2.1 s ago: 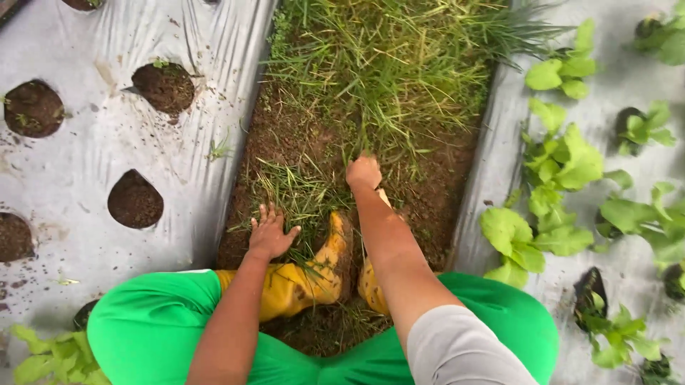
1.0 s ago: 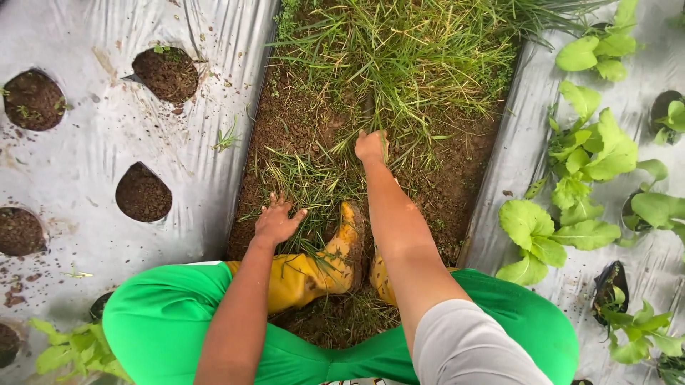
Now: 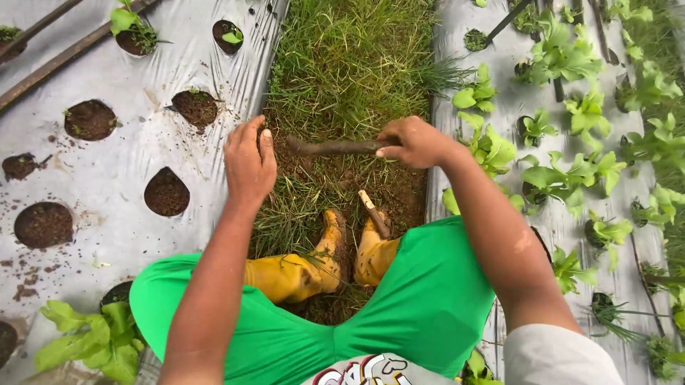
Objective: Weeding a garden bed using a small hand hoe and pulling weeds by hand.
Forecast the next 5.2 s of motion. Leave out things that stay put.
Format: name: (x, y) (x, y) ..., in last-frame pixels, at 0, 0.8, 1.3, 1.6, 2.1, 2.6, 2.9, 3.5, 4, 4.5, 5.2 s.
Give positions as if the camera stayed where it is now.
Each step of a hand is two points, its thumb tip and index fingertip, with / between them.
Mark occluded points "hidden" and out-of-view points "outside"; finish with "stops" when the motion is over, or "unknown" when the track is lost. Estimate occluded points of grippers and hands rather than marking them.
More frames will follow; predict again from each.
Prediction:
brown wooden stick: (340, 147) (344, 173) (339, 178) (343, 182) (348, 187) (341, 183) (331, 165) (317, 158) (119, 137) (27, 225) (124, 191)
left hand: (266, 136)/(268, 125) (321, 196)/(318, 188) (313, 197)/(313, 187) (329, 204)/(324, 195) (335, 207)/(340, 208) (331, 210)/(324, 205) (302, 188)/(300, 181) (285, 181)/(272, 172) (140, 181)/(159, 181) (67, 212)/(81, 225) (211, 171)/(206, 167)
right hand: (379, 155)/(380, 148) (360, 164)/(357, 144) (360, 171)/(358, 157) (358, 157)/(364, 152) (355, 162)/(354, 149) (364, 166)/(350, 156) (353, 153)/(350, 144) (342, 141)/(343, 137) (336, 136)/(338, 114) (356, 134)/(351, 127) (420, 142)/(416, 148)

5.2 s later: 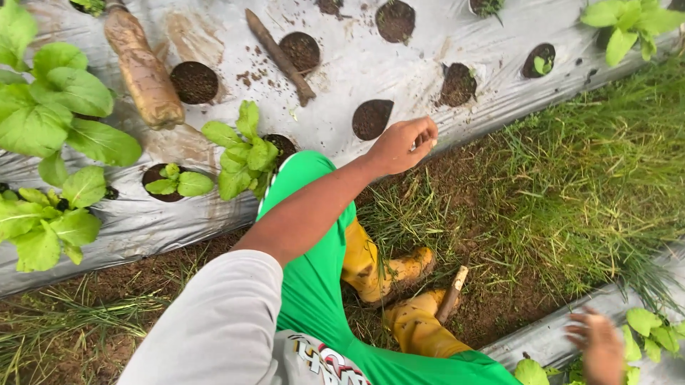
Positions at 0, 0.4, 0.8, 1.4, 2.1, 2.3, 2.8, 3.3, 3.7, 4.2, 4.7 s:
small hand hoe with wooden handle: (457, 282) (457, 282) (455, 269) (515, 300) (549, 315) (543, 290) (521, 261) (529, 272) (511, 265) (533, 256) (529, 257)
left hand: (431, 145)/(433, 140) (450, 219)/(447, 217) (416, 249)/(413, 222) (497, 273)/(489, 267) (499, 213)/(510, 209) (497, 216)/(508, 212) (483, 215)/(481, 210) (486, 218)/(481, 217) (486, 215)/(481, 214) (481, 214)/(478, 208) (486, 216)/(481, 213)
right hand: (588, 316)/(572, 310) (448, 321)/(459, 324) (443, 279)/(451, 280) (490, 299)/(494, 297) (533, 308)/(529, 308) (527, 292)/(520, 293) (514, 264)/(502, 263) (518, 278)/(499, 271) (504, 266)/(489, 267) (523, 258)/(510, 259) (512, 265)/(500, 261)

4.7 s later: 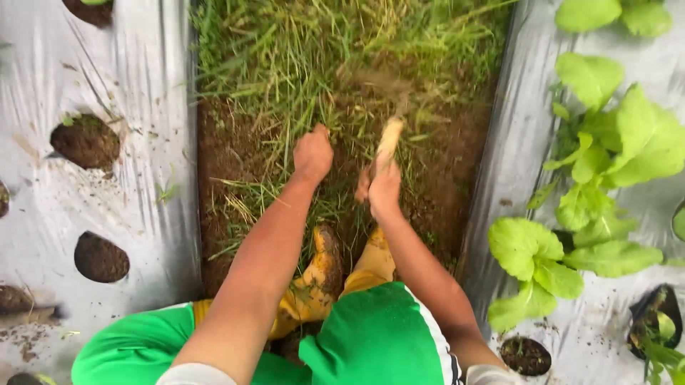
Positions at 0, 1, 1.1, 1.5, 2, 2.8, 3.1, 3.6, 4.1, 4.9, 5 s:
small hand hoe with wooden handle: (389, 140) (396, 196) (406, 185) (373, 222) (403, 175) (389, 189) (386, 189) (369, 207) (356, 194) (340, 193) (345, 195)
handful of grass weeds: (316, 115) (336, 168) (344, 169) (342, 207) (338, 204) (338, 204) (338, 204) (338, 204) (338, 204) hidden hidden
left hand: (324, 148)/(322, 146) (341, 185)/(327, 168) (342, 197)/(337, 181) (337, 213)/(329, 201) (322, 158)/(324, 167) (334, 174)/(320, 178) (330, 169)/(331, 180) (326, 189)/(325, 200) (309, 252)/(298, 229) (312, 255)/(302, 232) (312, 255)/(303, 232)
right hand: (388, 162)/(374, 176) (390, 203)/(379, 219) (400, 198)/(386, 215) (376, 233)/(376, 254) (391, 190)/(376, 205) (388, 203)/(378, 213) (383, 204)/(372, 213) (370, 216)/(364, 237) (359, 203)/(358, 227) (342, 200)/(345, 226) (349, 202)/(348, 225)

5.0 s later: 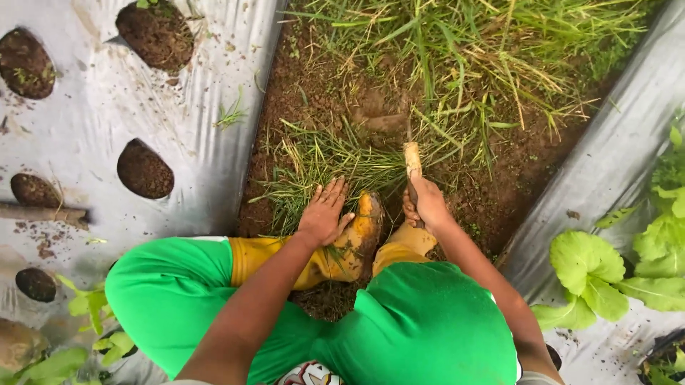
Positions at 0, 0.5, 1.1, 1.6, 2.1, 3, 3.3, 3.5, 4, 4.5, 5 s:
small hand hoe with wooden handle: (412, 159) (399, 135) (419, 128) (404, 128) (396, 125) (404, 131) (392, 136) (417, 126) (397, 117) (395, 120) (383, 89)
right hand: (415, 168)/(406, 192) (399, 151)/(386, 176) (412, 136)/(392, 155) (404, 137)/(390, 157) (399, 135)/(386, 161) (402, 141)/(393, 161) (398, 141)/(390, 172) (413, 142)/(400, 164) (398, 135)/(390, 155) (390, 135)/(381, 156) (378, 97)/(365, 119)

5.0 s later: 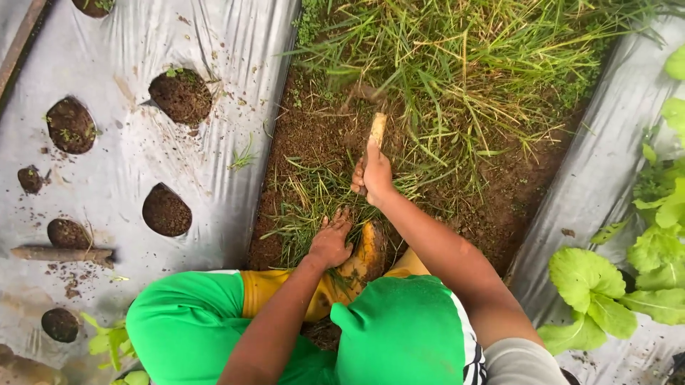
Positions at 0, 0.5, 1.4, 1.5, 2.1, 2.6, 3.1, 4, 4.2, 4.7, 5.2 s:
small hand hoe with wooden handle: (377, 130) (368, 135) (370, 123) (365, 131) (374, 146) (394, 135) (403, 123) (440, 180) (445, 184) (496, 156) (514, 172)
left hand: (352, 245)/(352, 224) (352, 245)/(352, 224) (352, 244)/(352, 224) (353, 245)/(352, 225) (352, 245)/(350, 227) (352, 244)/(351, 227) (351, 243)/(350, 228) (402, 179)/(397, 190) (388, 115)/(398, 96) (409, 175)/(405, 179) (381, 105)/(415, 66)
right hand: (373, 138)/(362, 157) (369, 143)/(360, 168) (369, 135)/(361, 156) (365, 141)/(359, 167) (375, 156)/(370, 176) (392, 150)/(385, 162) (396, 143)/(387, 162) (433, 194)/(422, 207) (438, 195)/(425, 210) (483, 167)/(454, 180) (502, 181)/(469, 200)

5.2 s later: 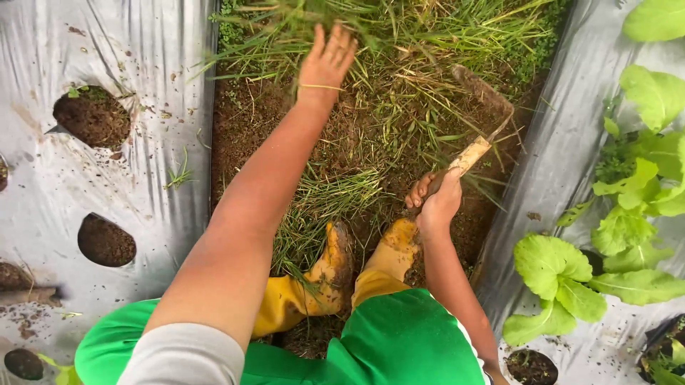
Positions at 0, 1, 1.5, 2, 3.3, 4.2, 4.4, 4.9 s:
small hand hoe with wooden handle: (469, 157) (397, 107) (416, 115) (371, 124) (404, 154) (405, 138) (405, 149) (407, 135)
left hand: (330, 93)/(360, 46) (325, 113)/(319, 100) (332, 113)/(325, 113) (335, 117)/(331, 128) (328, 121)/(328, 138) (331, 116)/(328, 131) stops
right hand: (457, 169)/(425, 192) (389, 123)/(376, 135) (394, 124)/(373, 143) (380, 133)/(372, 148) (397, 167)/(394, 167) (392, 152)/(397, 152) (389, 164)/(390, 177) (400, 155)/(395, 170)

